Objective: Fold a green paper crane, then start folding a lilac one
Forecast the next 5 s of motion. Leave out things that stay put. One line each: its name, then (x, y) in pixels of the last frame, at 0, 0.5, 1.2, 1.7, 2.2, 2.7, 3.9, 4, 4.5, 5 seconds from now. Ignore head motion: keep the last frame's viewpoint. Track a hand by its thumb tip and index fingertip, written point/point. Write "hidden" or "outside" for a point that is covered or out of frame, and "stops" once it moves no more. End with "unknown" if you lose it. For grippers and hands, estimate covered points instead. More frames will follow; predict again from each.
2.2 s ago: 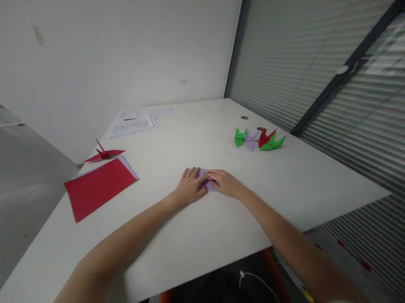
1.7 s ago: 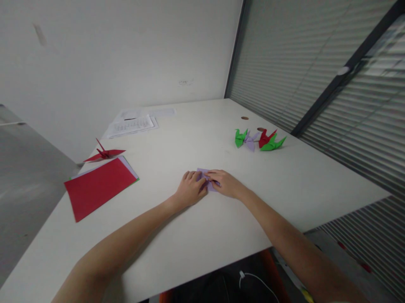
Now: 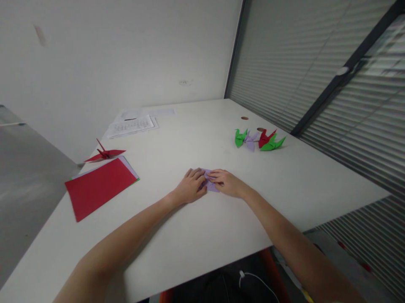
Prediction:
partly folded lilac paper: (209, 180) (209, 180) (209, 180) (210, 181) (211, 181) (209, 179) (220, 181) stops
left hand: (205, 187)/(207, 182) (205, 187)/(208, 182) (205, 188)/(211, 175) (206, 188)/(210, 176) (207, 190)/(210, 177) (211, 190)/(212, 177) (217, 207)/(224, 197) (218, 207)/(224, 198) stops
right hand: (215, 183)/(206, 182) (215, 184)/(205, 183) (216, 185)/(207, 181) (218, 192)/(213, 182) (218, 196)/(214, 181) (215, 200)/(210, 184) (227, 182)/(224, 176) stops

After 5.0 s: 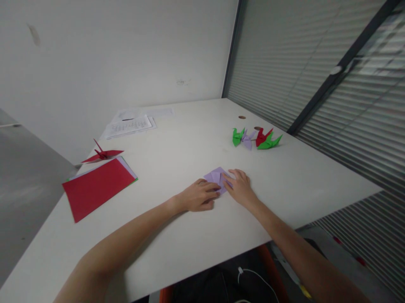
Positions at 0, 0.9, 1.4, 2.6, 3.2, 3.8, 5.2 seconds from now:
partly folded lilac paper: (218, 179) (217, 179) (215, 179) (218, 180) (203, 173) stops
left hand: (214, 203)/(221, 198) (214, 204)/(222, 193) (214, 206)/(221, 193) (215, 211)/(221, 196) (203, 182)/(206, 177) (205, 188)/(207, 177) (202, 188)/(208, 184)
right hand: (225, 181)/(221, 175) (224, 178)/(224, 174) (209, 160)/(214, 171) (219, 156)/(217, 169) (207, 181)/(202, 179) (206, 180)/(203, 181) (211, 177)/(209, 178)

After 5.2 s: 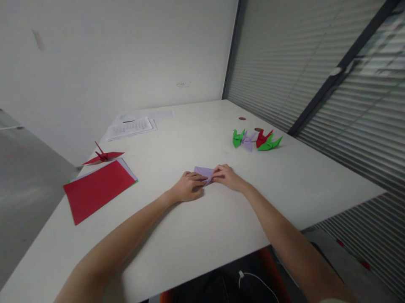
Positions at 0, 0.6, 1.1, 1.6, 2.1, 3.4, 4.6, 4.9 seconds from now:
left hand: (202, 191)/(208, 186) (197, 187)/(202, 187) (200, 181)/(206, 174) (203, 183)/(206, 177) (203, 183)/(206, 182) (204, 182)/(203, 182) (209, 190)/(209, 180) (209, 193)/(208, 181)
right hand: (212, 179)/(210, 180) (208, 176)/(209, 178) (206, 175)/(210, 178) (206, 175)/(210, 177) (206, 173)/(211, 176) (210, 173)/(213, 175) (212, 179)/(204, 176) (217, 174)/(208, 171)

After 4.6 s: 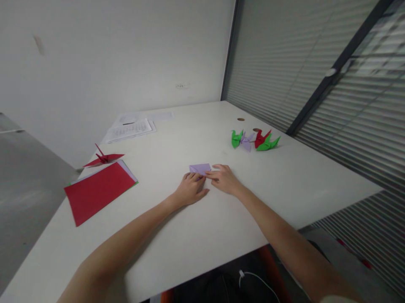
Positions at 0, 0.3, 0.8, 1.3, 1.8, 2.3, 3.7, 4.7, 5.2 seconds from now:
partly folded lilac paper: (201, 172) (200, 172) (200, 172) (200, 173) (201, 176) (203, 179) (206, 178) (204, 175) (203, 175)
left hand: (208, 191)/(208, 180) (208, 193)/(207, 182) (207, 192)/(206, 180) (205, 188)/(207, 179) (203, 185)/(205, 183) (205, 186)/(204, 169) (209, 192)/(211, 185) (199, 183)/(204, 177) (198, 183)/(203, 176)
right hand: (212, 180)/(203, 176) (216, 175)/(207, 172) (216, 173)/(208, 172) (210, 175)/(206, 171) (205, 182)/(203, 178) (205, 182)/(204, 178) (211, 176)/(213, 176) (206, 186)/(204, 183) (206, 184)/(204, 184)

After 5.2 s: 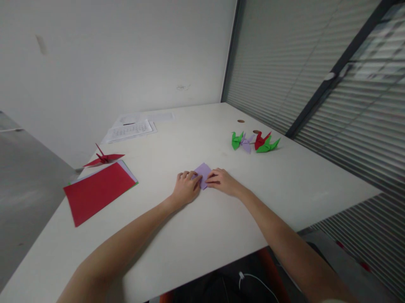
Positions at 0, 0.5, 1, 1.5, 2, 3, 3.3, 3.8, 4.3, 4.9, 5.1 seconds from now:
left hand: (199, 183)/(203, 177) (202, 184)/(204, 181) (204, 184)/(203, 180) (198, 180)/(200, 177) (199, 180)/(201, 175) (203, 183)/(202, 175) (201, 180)/(200, 169) (202, 181)/(202, 170) (203, 180)/(199, 164) (206, 184)/(202, 164) (204, 182)/(199, 163)
right hand: (207, 184)/(204, 185) (207, 179)/(206, 182) (210, 178)/(209, 180) (206, 182)/(205, 182) (210, 175)/(215, 180) (212, 172)/(211, 169) (211, 170)/(209, 170) (213, 172)/(208, 169) (209, 173)/(203, 175) (205, 175)/(207, 179) (206, 174)/(207, 174)

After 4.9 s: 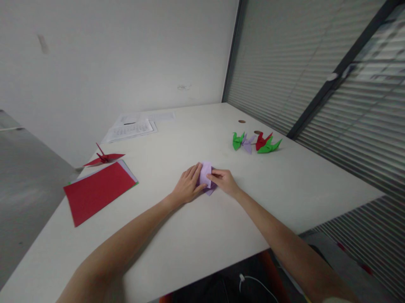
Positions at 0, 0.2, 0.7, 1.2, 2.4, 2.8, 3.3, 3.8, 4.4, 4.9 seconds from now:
partly folded lilac paper: (206, 177) (205, 176) (207, 174) (209, 181) (208, 184) (209, 185) (205, 189) (199, 190) (199, 191) (204, 190)
left hand: (206, 185)/(203, 165) (205, 183)/(200, 164) (209, 184)/(199, 163) (208, 183)/(204, 166) (202, 183)/(202, 166) (205, 184)/(207, 169) (200, 176)/(206, 175) unknown
right hand: (206, 176)/(207, 179) (207, 175)/(208, 174) (209, 173)/(209, 171) (209, 173)/(211, 176) (210, 174)/(212, 170) (212, 177)/(210, 176) (208, 178)/(208, 178) (200, 184)/(200, 183) (201, 186)/(202, 177) (207, 184)/(206, 179)

